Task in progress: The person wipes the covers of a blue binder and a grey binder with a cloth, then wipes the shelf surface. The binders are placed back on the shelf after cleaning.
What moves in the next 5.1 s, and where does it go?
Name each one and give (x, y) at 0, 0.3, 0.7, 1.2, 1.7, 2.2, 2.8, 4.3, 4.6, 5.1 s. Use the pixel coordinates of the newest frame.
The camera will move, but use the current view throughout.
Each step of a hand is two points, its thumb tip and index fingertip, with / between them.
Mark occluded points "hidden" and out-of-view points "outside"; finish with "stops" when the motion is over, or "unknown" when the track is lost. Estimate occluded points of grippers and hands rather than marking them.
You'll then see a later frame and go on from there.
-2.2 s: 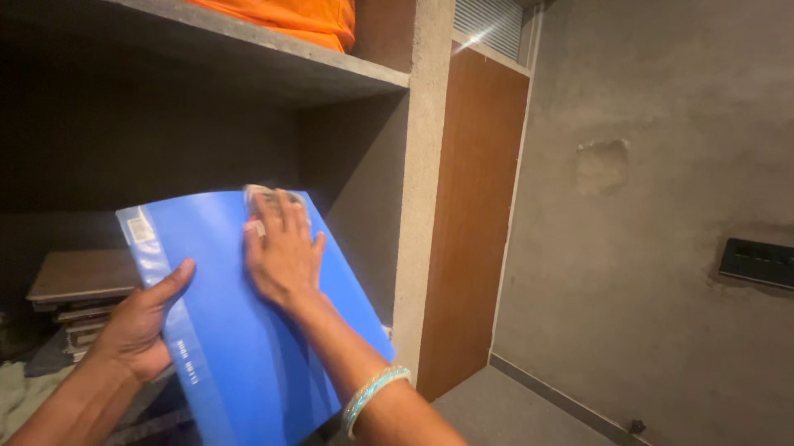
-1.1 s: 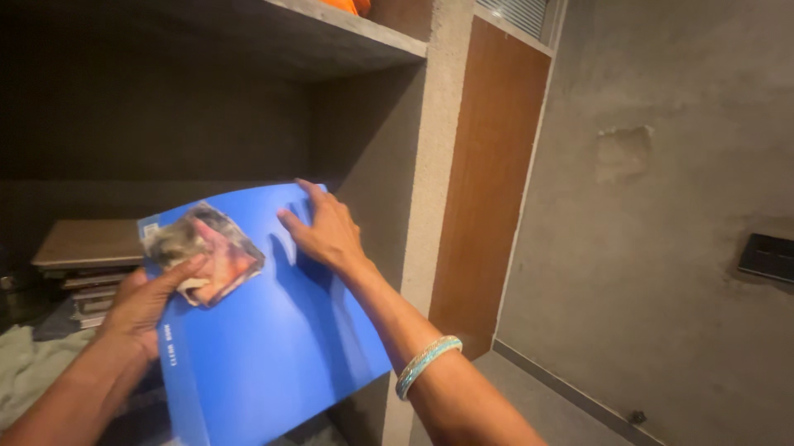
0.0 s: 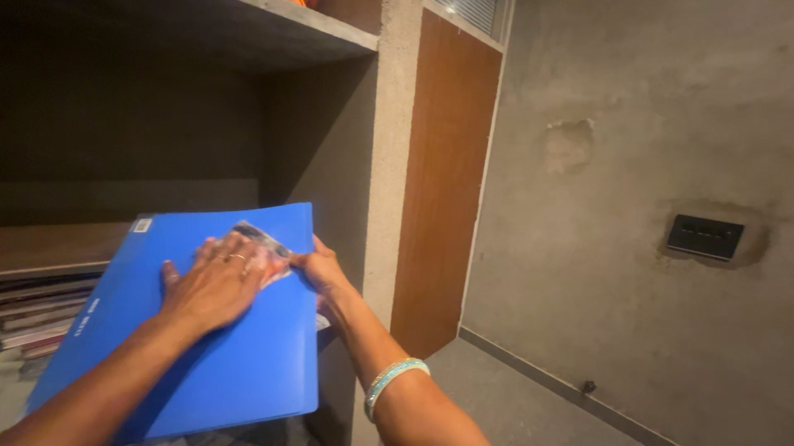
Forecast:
blue plastic binder: (192, 320) (197, 315) (222, 311) (231, 298) (204, 272) (261, 249) (213, 268) (271, 209) (234, 218) (213, 263)
pink patterned cloth: (258, 254) (268, 227) (283, 211) (214, 186) (278, 211) (216, 201) (156, 222) (241, 245) (299, 260) (251, 197)
left hand: (260, 262)/(250, 242) (270, 238)/(268, 204) (297, 240)/(307, 209) (226, 200)/(215, 168) (293, 240)/(303, 200) (215, 203)/(190, 182) (168, 229)/(99, 210) (252, 247)/(225, 223) (319, 279)/(319, 241) (255, 207)/(240, 167)
right hand: (289, 255)/(285, 232) (292, 246)/(286, 226) (298, 249)/(294, 224) (311, 228)/(312, 209) (311, 204)/(302, 197) (326, 192)/(326, 179) (293, 261)/(284, 250) (339, 228)/(358, 206) (328, 231)/(334, 213) (307, 230)/(304, 208)

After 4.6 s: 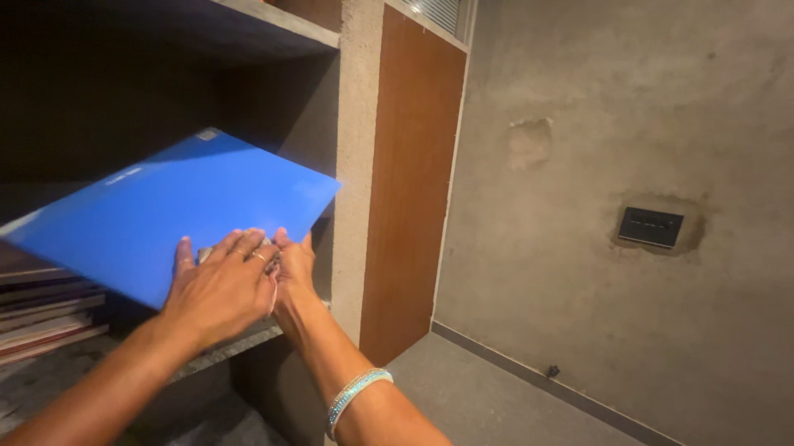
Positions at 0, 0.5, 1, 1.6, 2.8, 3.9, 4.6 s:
blue plastic binder: (180, 217) (157, 263) (191, 277) (197, 303) (247, 213) (213, 316) (207, 341)
pink patterned cloth: (248, 258) (198, 196) (265, 236) (266, 191) (158, 296) (260, 293) (290, 211)
left hand: (268, 276)/(270, 239) (201, 205)/(186, 165) (269, 246)/(276, 201) (273, 181)/(256, 149) (168, 275)/(152, 291) (191, 184)/(185, 194) (181, 206)/(183, 245)
right hand: (281, 229)/(288, 211) (257, 228)/(254, 206) (281, 220)/(273, 210) (266, 256)/(266, 226) (292, 180)/(308, 154) (254, 267)/(250, 263) (319, 205)/(307, 202)

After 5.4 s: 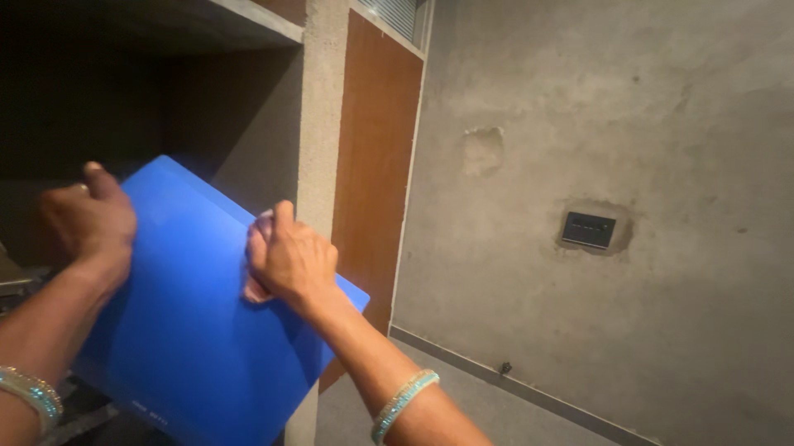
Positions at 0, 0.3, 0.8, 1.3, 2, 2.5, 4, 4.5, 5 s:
blue plastic binder: (205, 304) (193, 316) (251, 317) (243, 317) (197, 325) (163, 315) (210, 302) (250, 286) (213, 311)
pink patterned cloth: (259, 258) (310, 283) (254, 220) (237, 216) (263, 205) (254, 275) (232, 201) (254, 197) (275, 193)
left hand: (95, 165)/(116, 209) (109, 172)/(130, 224) (127, 185)/(157, 232) (200, 184)/(174, 170) (207, 270)/(193, 252) (188, 255)/(163, 239) (201, 233)/(188, 217) (208, 227)/(197, 224) (197, 272)/(186, 259)
right hand: (256, 230)/(281, 220) (316, 240)/(330, 238) (230, 212)/(263, 205) (226, 225)/(259, 213) (275, 169)/(259, 167) (273, 217)/(284, 209) (225, 201)/(253, 187) (193, 185)/(225, 194) (271, 165)/(300, 190)

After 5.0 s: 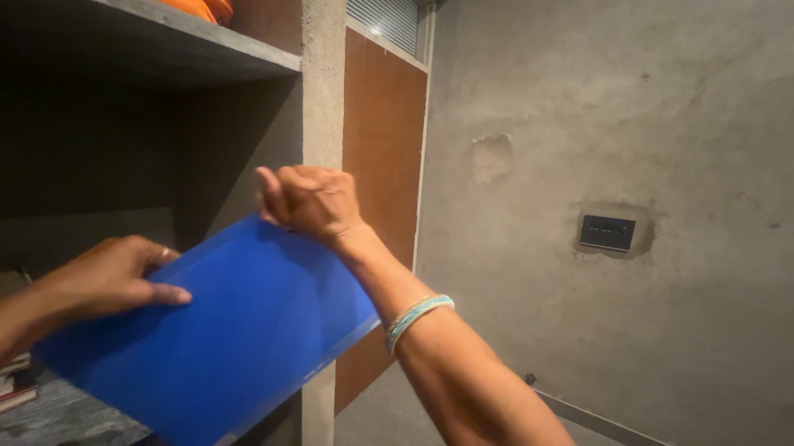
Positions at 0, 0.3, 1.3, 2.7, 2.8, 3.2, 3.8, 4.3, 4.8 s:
blue plastic binder: (211, 328) (170, 339) (128, 324) (175, 246) (186, 254) (110, 293) (109, 288) (104, 232) (129, 203)
pink patterned cloth: (266, 204) (189, 190) (234, 225) (221, 173) (199, 173) (108, 195) (111, 89) (139, 70) (38, 210)
left hand: (192, 290)/(181, 278) (224, 255)/(217, 246) (110, 273)/(87, 271) (103, 231)/outside (141, 226)/(99, 110) (101, 257)/(109, 223) (57, 272)/(80, 239) (37, 245)/(45, 227) (66, 216)/(72, 202)
right hand: (260, 177)/(290, 200) (179, 156)/(218, 171) (234, 201)/(245, 216) (205, 168)/(239, 187) (183, 177)/(228, 188) (97, 217)/(156, 194) (106, 81)/(148, 84) (143, 83)/(157, 65) (52, 264)/(52, 214)

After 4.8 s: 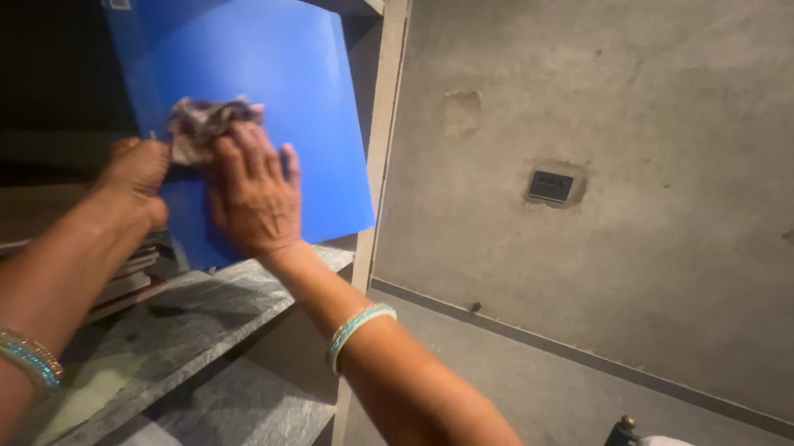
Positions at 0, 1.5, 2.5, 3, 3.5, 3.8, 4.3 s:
blue plastic binder: (248, 130) (195, 99) (218, 176) (139, 165) (46, 207) outside outside
pink patterned cloth: (208, 129) (349, 186) (301, 237) (248, 222) (141, 225) (76, 246) (101, 240)
left hand: (199, 137)/(199, 125) (165, 127)/(154, 130) (170, 164)/(187, 161) outside outside (2, 250)/outside outside
right hand: (214, 177)/(223, 134) (342, 184)/(357, 178) (322, 202)/(315, 210) (216, 212)/(237, 189) (96, 214)/(108, 203) (47, 225)/(66, 245) (109, 207)/(135, 221)

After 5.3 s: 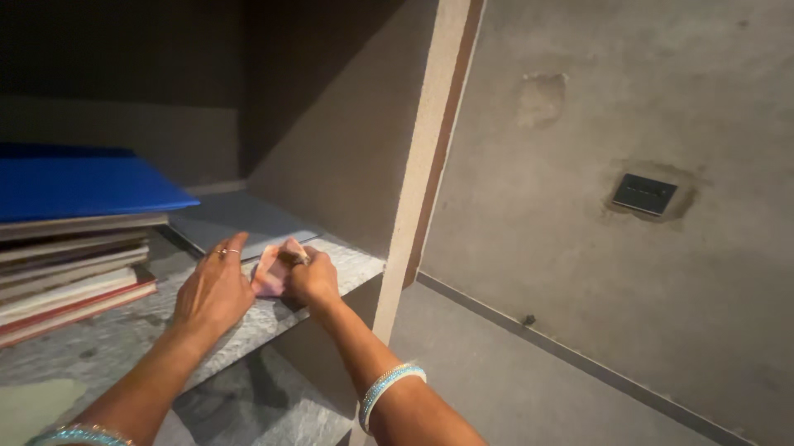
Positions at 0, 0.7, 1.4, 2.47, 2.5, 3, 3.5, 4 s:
pink patterned cloth: (275, 269) (263, 267) (276, 255) (254, 272) (255, 272) (260, 275) (264, 276) (257, 280)
grey binder: (236, 223) (236, 223) (230, 235) (249, 243) (249, 243) (260, 247) (263, 249) (268, 246)
left hand: (241, 274)/(238, 233) (232, 251)/(212, 232) (229, 261)/(216, 266) (245, 274)/(209, 254) (244, 275)/(203, 251) (222, 274)/(180, 251) (203, 250)/(158, 229) (225, 252)/(186, 236)
right hand: (291, 265)/(290, 253) (275, 277)/(285, 259) (301, 254)/(294, 237) (254, 271)/(264, 263) (253, 272)/(264, 266) (260, 275)/(276, 273) (261, 273)/(278, 266) (252, 281)/(271, 272)

